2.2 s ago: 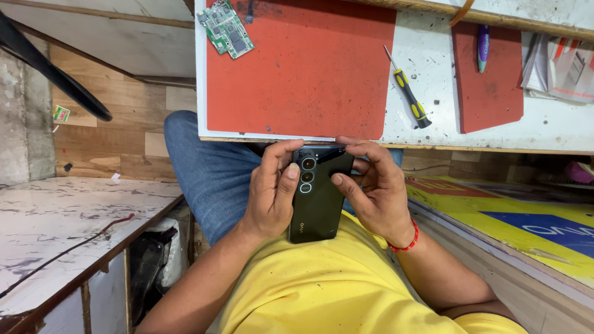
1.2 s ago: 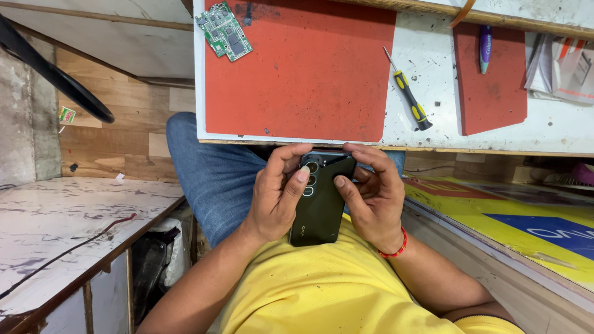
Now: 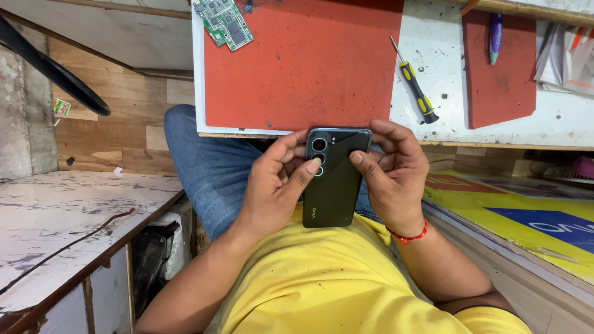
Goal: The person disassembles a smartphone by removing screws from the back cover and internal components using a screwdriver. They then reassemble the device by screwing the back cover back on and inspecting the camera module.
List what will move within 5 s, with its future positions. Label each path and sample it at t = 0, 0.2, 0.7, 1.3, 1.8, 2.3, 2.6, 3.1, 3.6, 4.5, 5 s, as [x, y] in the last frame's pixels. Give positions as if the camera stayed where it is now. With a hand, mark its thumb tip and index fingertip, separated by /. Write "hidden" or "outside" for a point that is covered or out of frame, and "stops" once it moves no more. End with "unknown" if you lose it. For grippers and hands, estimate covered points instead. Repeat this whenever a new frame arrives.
black Vivo smartphone: [334, 177] [330, 161] [331, 160] [319, 163] [300, 123] [299, 92] [310, 86] [335, 136] [331, 143] [334, 143] [336, 145]
left hand: [316, 162]/[315, 131] [310, 155]/[306, 128] [313, 164]/[326, 151] [291, 154]/[306, 145] [260, 109]/[279, 95] [264, 54]/[276, 43] [285, 51]/[296, 45] [333, 101]/[328, 107] [330, 106]/[320, 126] [319, 101]/[316, 124] [341, 111]/[323, 120]
right hand: [357, 157]/[373, 124] [343, 169]/[360, 124] [315, 197]/[364, 134] [335, 192]/[345, 167] [350, 169]/[350, 146] [346, 145]/[338, 136] [348, 138]/[342, 124] [363, 91]/[358, 98] [350, 106]/[349, 115] [368, 108]/[360, 101] [355, 118]/[352, 107]

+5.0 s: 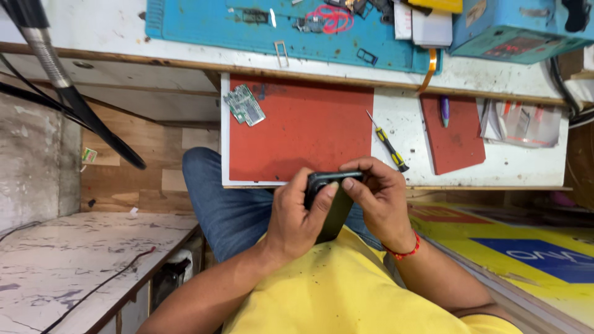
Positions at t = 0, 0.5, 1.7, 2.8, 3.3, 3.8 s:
black Vivo smartphone: [332, 205] [326, 206] [303, 196] [285, 158] [258, 140] [292, 160]
orange-red rubber band: hidden hidden [317, 150] [294, 131] [258, 145] [290, 162]
left hand: [334, 186]/[321, 188] [326, 186]/[318, 187] [283, 169]/[290, 151] [271, 121]/[267, 116] [218, 114]/[229, 106] [260, 131]/[254, 113]
right hand: [346, 181]/[343, 172] [338, 181]/[340, 162] [323, 148]/[319, 148] [328, 226]/[315, 167] [325, 205]/[322, 202] [321, 197]/[312, 185]

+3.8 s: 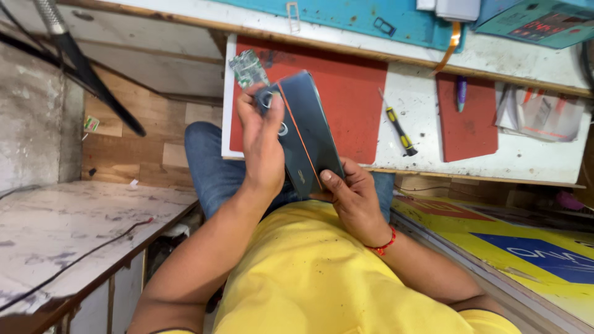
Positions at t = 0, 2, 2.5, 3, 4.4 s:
green circuit board: [249, 70] [249, 70] [249, 70] [249, 70] [319, 109]
left hand: [271, 98]/[266, 81] [298, 118]/[297, 117] [323, 106]/[321, 103] [260, 77]/[254, 74] [328, 130]/[313, 98]

